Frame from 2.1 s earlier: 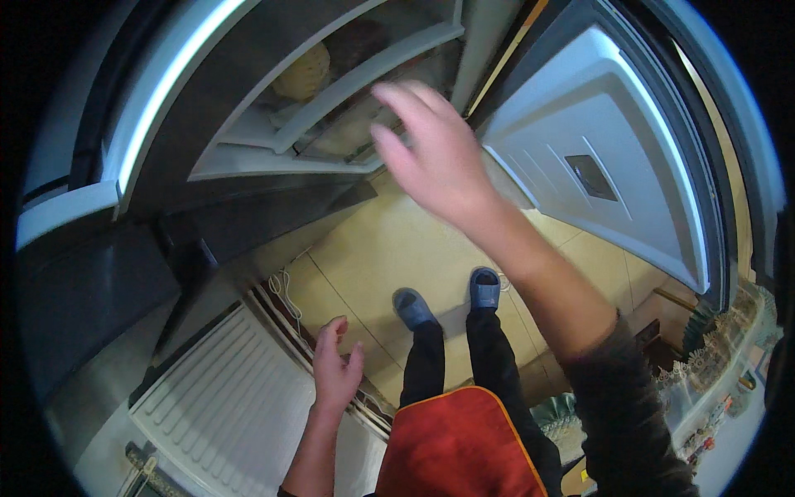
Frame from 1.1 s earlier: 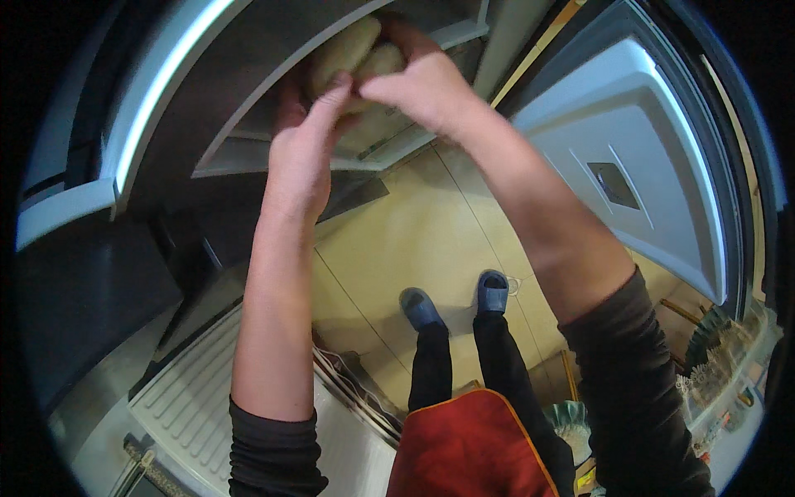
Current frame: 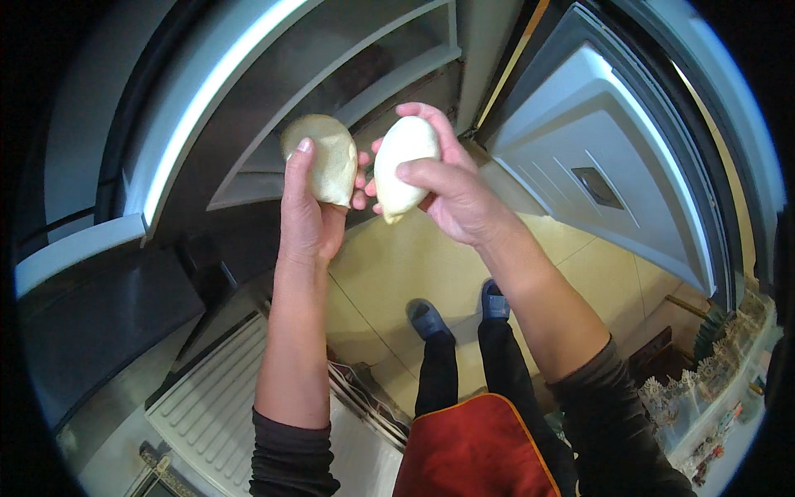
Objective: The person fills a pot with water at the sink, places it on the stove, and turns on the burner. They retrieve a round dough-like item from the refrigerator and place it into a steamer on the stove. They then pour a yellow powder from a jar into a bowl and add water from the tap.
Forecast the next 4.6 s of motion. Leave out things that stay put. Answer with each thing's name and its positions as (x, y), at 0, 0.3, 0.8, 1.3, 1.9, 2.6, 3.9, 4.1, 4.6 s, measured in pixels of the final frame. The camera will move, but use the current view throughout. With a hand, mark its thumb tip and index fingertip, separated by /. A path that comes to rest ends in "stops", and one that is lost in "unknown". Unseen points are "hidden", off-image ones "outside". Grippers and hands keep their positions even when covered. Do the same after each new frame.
pleated white bun: (405, 166) (444, 172) (525, 242) (504, 375) (384, 488) (432, 464) (331, 411) (345, 422) (351, 360)
pleated white bun: (322, 158) (296, 114) (314, 111) (314, 111) hidden hidden hidden hidden hidden
small freezer door: (604, 174) (604, 174) (604, 174) (604, 174) (685, 223) hidden hidden hidden hidden
left hand: (303, 137)/(347, 138) (328, 100)/(284, 96) (342, 138)/(314, 118) (497, 419)/(496, 328) outside/(377, 472) (451, 480)/(424, 440) (348, 424)/(324, 397) (360, 432)/(339, 410) (369, 368)/(337, 338)
right hand: (397, 169)/(402, 111) (471, 174)/(427, 117) (556, 213)/(491, 203) (506, 329)/(458, 376) (691, 270)/(709, 237) (549, 393)/(547, 359) unknown

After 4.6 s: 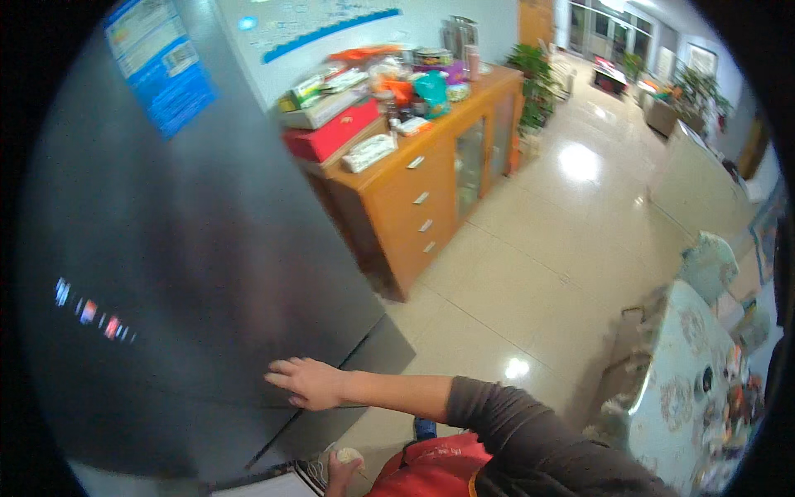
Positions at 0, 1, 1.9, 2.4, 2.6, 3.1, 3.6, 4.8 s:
pleated white bun: (350, 460) (583, 214) (697, 185) (730, 228) (740, 239) (763, 245) hidden hidden
left hand: (359, 460)/(342, 451) (587, 213)/(584, 214) (641, 158)/(639, 160) (719, 197)/(718, 198) (755, 225)/(756, 226) unknown
right hand: (300, 397)/(276, 374) (590, 224)/(588, 214) (695, 182)/(699, 187) (728, 220)/(731, 232) (739, 230)/(739, 242) (762, 241)/(763, 249) unknown

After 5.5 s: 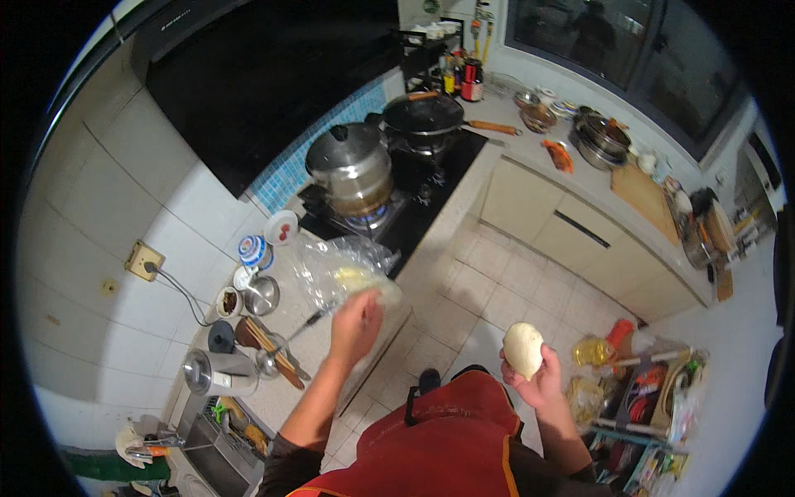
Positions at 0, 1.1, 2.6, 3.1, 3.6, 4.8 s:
pleated white bun: (523, 349) (344, 161) stops
glass and steel steamer lid: (344, 148) (294, 136) (349, 148) (342, 150) stops
cabbage in clear plastic bag: (352, 276) (352, 276) (352, 276) (352, 276) (348, 279) (383, 303)
left hand: (378, 309)/(375, 298) (281, 129)/(268, 127) (348, 143)/(334, 129) (368, 306)/(358, 311) (387, 308)/(375, 307) (401, 345)/(403, 338)
right hand: (547, 343)/(510, 339) (357, 168)/(345, 157) (448, 173)/(443, 171) (441, 226)/(435, 224) (387, 305)/(384, 295) (429, 341)/(410, 330)

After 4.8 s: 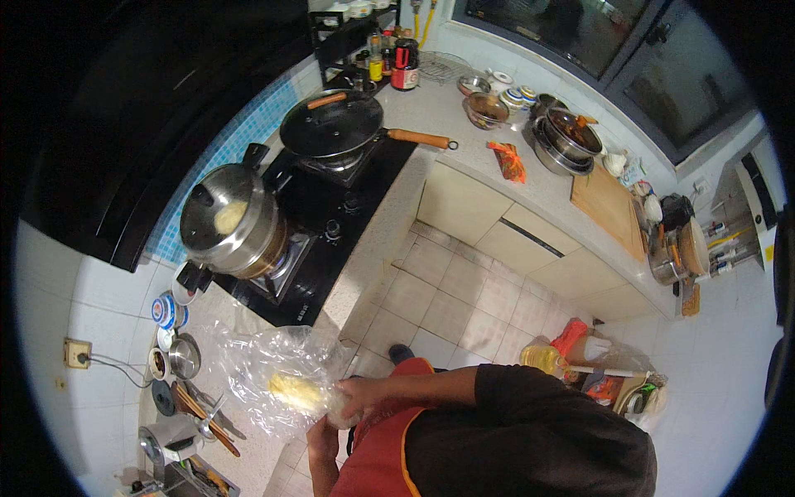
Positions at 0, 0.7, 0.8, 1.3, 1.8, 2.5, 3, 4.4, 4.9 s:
cabbage in clear plastic bag: (292, 388) (465, 252) (508, 211) (525, 166) stops
dish rack drawer: hidden hidden hidden hidden hidden hidden (318, 415) (352, 444) (345, 454)
white bowl with blue pattern: hidden hidden hidden hidden hidden hidden hidden (342, 431) (329, 456)
left hand: (322, 414)/(325, 402) (382, 376)/(372, 361) (380, 372)/(375, 364) (383, 382)/(385, 384) (387, 376)/(390, 377) (362, 466)/(361, 464) (293, 440)/(290, 435) (353, 482)/(355, 474) (356, 482)/(358, 475)
right hand: (346, 418)/(328, 401) (480, 291)/(489, 266) (513, 249)/(526, 230) (536, 191)/(549, 182) (506, 260)/(519, 244) (505, 335)/(507, 329) (424, 409)/(422, 398) (347, 429)/(341, 414) (346, 447)/(340, 446)

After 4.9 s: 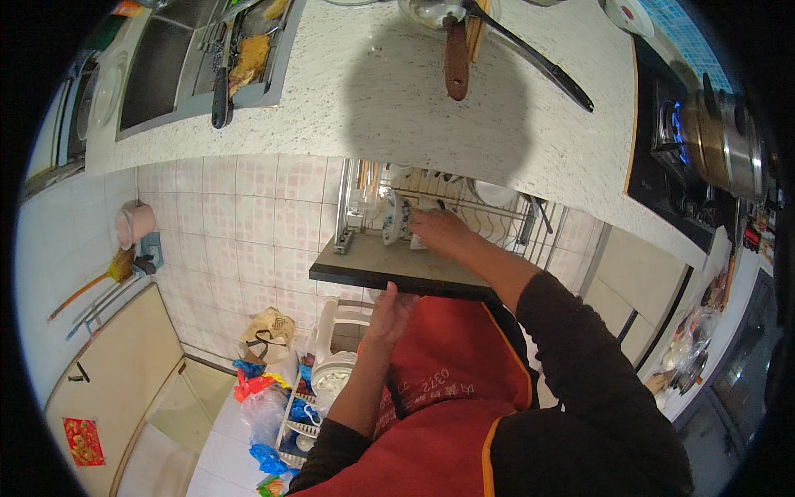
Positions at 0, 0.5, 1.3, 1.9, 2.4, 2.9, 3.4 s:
dish rack drawer: (429, 248) (417, 245) (454, 237) (462, 149) hidden hidden hidden
white bowl with blue pattern: (397, 217) (392, 224) (632, 198) (643, 259) stops
left hand: (388, 282)/(401, 279) (393, 283)/(403, 278) (362, 229)/(374, 232) (403, 153)/(391, 160) (513, 287)/(508, 268) (560, 378)/(561, 365) (557, 391)/(557, 385)
right hand: (427, 238)/(418, 226) (410, 238)/(412, 230) (577, 221)/(587, 220) (553, 313)/(567, 304) (463, 495)/outside (464, 481)/(463, 482) (456, 480)/(455, 487)

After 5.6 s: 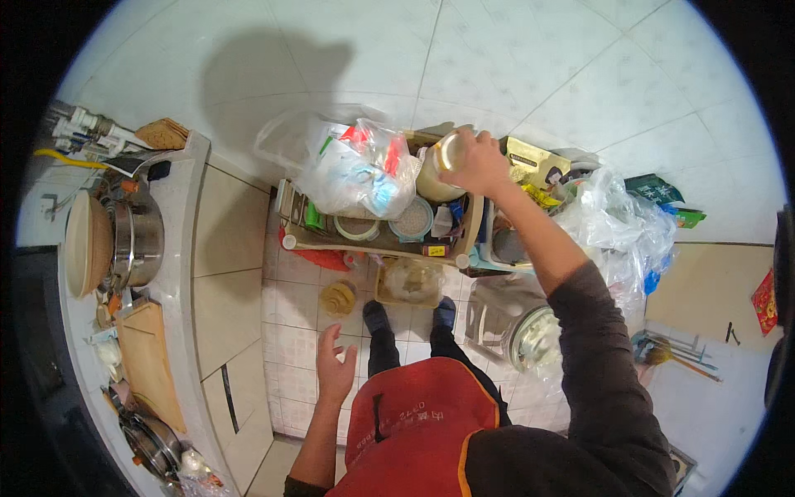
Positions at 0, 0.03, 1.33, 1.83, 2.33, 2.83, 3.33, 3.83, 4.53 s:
lidded jar of yellow powder: (443, 168) (446, 165) outside outside outside outside outside outside outside
left hand: (351, 347)/(337, 323) (358, 349)/(344, 325) outside outside outside outside outside outside outside
right hand: (444, 178)/(462, 131) (448, 174)/(467, 126) outside outside outside outside outside outside outside

